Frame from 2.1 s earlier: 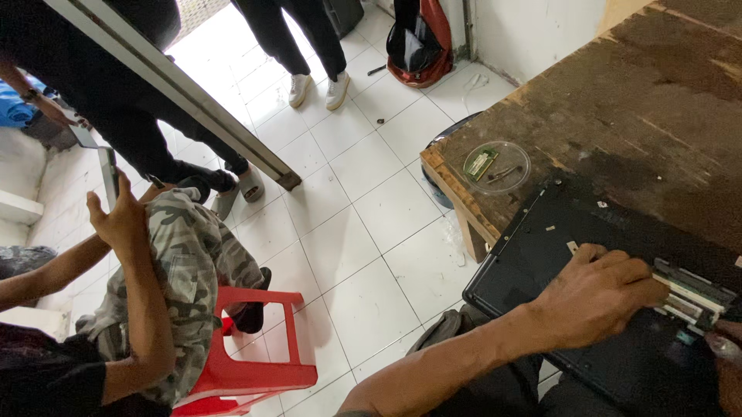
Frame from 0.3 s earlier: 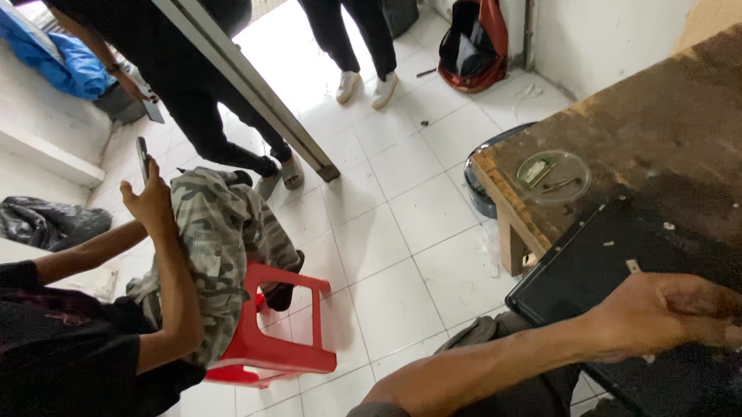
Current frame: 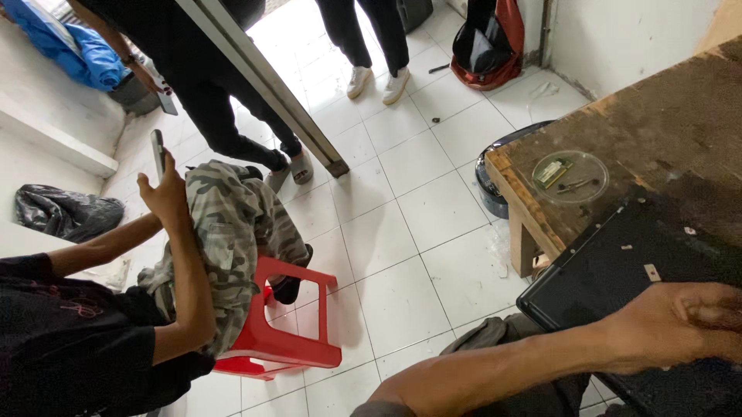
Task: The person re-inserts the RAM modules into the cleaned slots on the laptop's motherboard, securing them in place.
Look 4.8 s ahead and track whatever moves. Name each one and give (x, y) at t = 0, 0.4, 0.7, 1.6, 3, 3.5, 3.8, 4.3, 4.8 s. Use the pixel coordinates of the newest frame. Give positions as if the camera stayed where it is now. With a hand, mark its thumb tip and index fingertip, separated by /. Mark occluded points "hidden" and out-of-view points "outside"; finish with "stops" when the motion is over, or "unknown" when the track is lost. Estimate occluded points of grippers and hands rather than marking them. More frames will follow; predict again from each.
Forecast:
left hand: outside (732, 334)/outside (685, 305)/(705, 277) (682, 276)/(698, 290) (730, 306)/outside (726, 300)/outside (707, 286)/(734, 276) (703, 313)/outside (709, 324)/(733, 321)

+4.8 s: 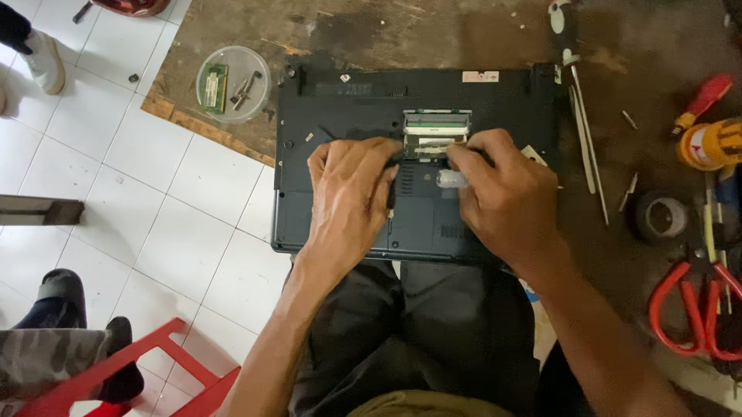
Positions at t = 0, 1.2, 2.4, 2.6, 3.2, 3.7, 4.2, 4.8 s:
small tool with translucent grey handle: (453, 178) (452, 181) (477, 157) (480, 164) (477, 150) (475, 139) (481, 136) (482, 134)
left hand: (390, 167)/(402, 152) (398, 163)/(403, 157) (386, 146)/(404, 146) (382, 137)/(394, 128) (384, 143)/(384, 110) stops
right hand: (470, 166)/(451, 147) (481, 178)/(457, 157) (469, 153)/(461, 146) (466, 160)/(467, 155) (453, 158)/(458, 127) (458, 155)/(455, 126) (457, 152)/(461, 123) (459, 150)/(461, 120)

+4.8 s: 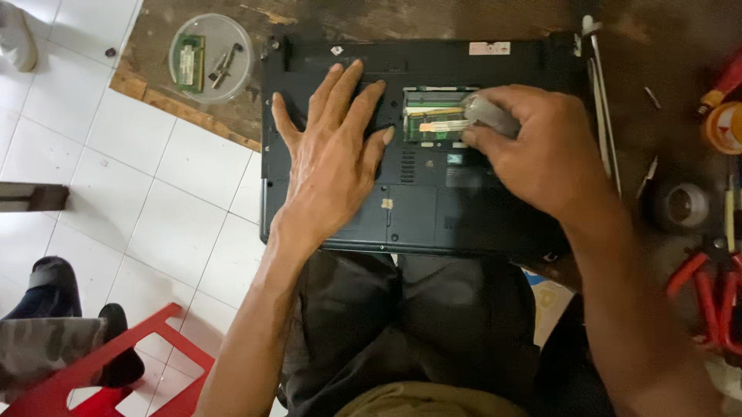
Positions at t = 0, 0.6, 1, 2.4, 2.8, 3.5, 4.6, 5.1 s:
green RAM module with white label: (438, 124) (435, 126) (435, 128) (442, 126) (441, 128) (443, 135) (437, 119) (393, 92)
small tool with translucent grey handle: (490, 116) (483, 120) (471, 134) (535, 141) (532, 143) (500, 153) (540, 130) (486, 110)
left hand: (387, 128)/(383, 87) (387, 127)/(383, 86) (386, 129)/(382, 87) (409, 122)/(416, 121) (397, 125)/(413, 124) (410, 132)/(413, 125) (402, 131)/(410, 138) (349, 107)/(355, 119)
right hand: (465, 134)/(467, 100) (461, 139)/(461, 109) (469, 144)/(454, 114) (498, 142)/(504, 128) (497, 142)/(499, 129) (478, 152)/(483, 137) (505, 134)/(510, 126) (470, 125)/(498, 117)

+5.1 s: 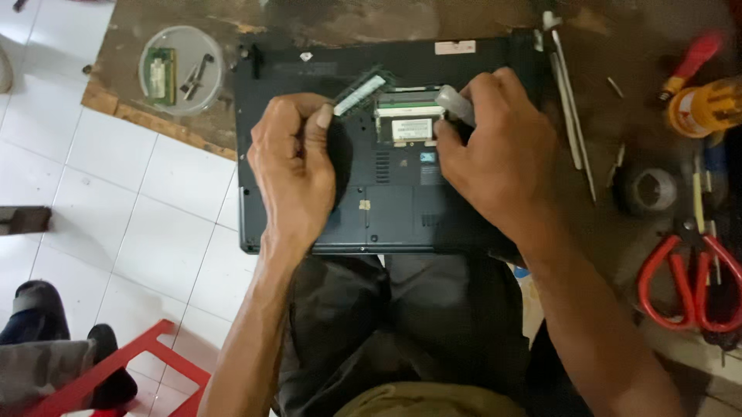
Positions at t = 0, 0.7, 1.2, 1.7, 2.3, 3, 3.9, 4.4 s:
green RAM module with white label: (361, 93) (350, 98) (355, 103) (405, 128) (408, 123) (408, 129) (419, 127) (421, 127)
small tool with translucent grey handle: (457, 105) (433, 121) (426, 111) (470, 118) (455, 125) (448, 112) (490, 94) (482, 96)
left hand: (318, 110)/(326, 121) (309, 112)/(316, 127) (316, 115)/(321, 125) (349, 131)/(377, 133) (374, 133)/(390, 127) (382, 136)/(400, 115) (412, 148)/(417, 127) (406, 142)/(420, 122)
right hand: (442, 121)/(468, 112) (410, 142)/(394, 114) (408, 142)/(395, 103) (435, 129)/(433, 123) (437, 132)/(437, 96) (440, 129)/(445, 104) (467, 107)/(463, 91) (462, 110)/(459, 93)

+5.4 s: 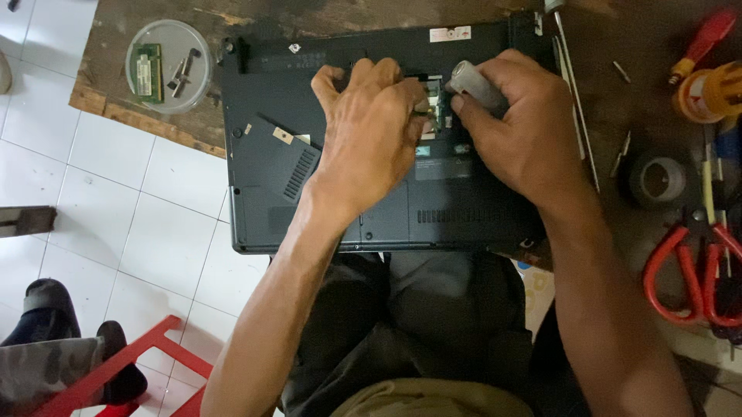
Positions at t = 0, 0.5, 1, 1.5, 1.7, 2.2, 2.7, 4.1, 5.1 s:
green RAM module with white label: (425, 112) (427, 111) (426, 110) (400, 126) stops
small tool with translucent grey handle: (475, 87) (476, 85) (477, 85) (469, 100) (436, 118) (417, 106) (424, 102) (410, 98) (413, 102)
left hand: (415, 126)/(416, 110) (406, 122)/(413, 117) (388, 126)/(415, 122) (324, 162)/(358, 120) (318, 166)/(346, 133) (337, 169)/(360, 134) (348, 144)/(373, 118) (350, 137)/(371, 124) (379, 129)/(373, 119)
right hand: (458, 100)/(464, 95) (460, 96)/(463, 96) (461, 97)/(463, 91) (454, 110)/(456, 93) (432, 126)/(434, 119) (419, 124)/(442, 112) (424, 121)/(448, 107) (426, 119)/(440, 109) (423, 121)/(436, 106)

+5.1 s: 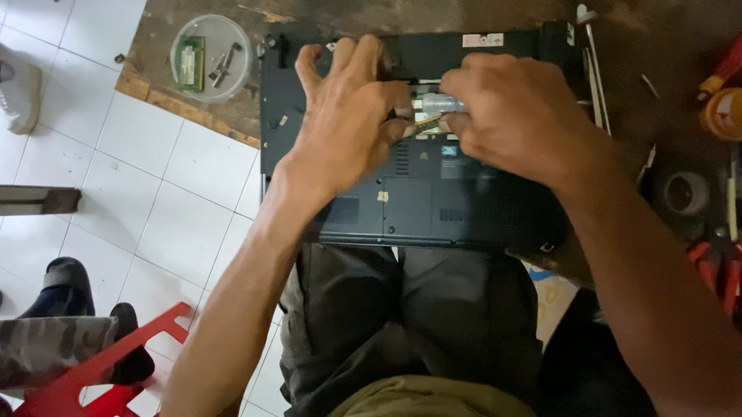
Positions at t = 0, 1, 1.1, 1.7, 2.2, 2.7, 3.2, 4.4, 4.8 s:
green RAM module with white label: (425, 124) (453, 107) (452, 110) (451, 115) (460, 112) (434, 128) (422, 126) (438, 124) (437, 125)
small tool with translucent grey handle: (442, 103) (477, 87) (473, 90) (473, 98) (476, 97) (454, 106) (429, 109) (469, 50) (467, 100)
left hand: (407, 128)/(403, 117) (412, 108)/(412, 110) (414, 120)/(414, 114) (426, 97)/(428, 100) (406, 141)/(409, 132) (373, 162)/(379, 146) (376, 156)/(386, 132) (398, 154)/(407, 127) (407, 132)/(409, 123)
right hand: (450, 122)/(464, 108) (468, 112)/(494, 105) (466, 114)/(480, 97) (461, 121)/(458, 108) (469, 114)/(476, 97) (454, 125)/(479, 116) (439, 123)/(460, 116) (440, 66)/(471, 74) (466, 118)/(499, 127)

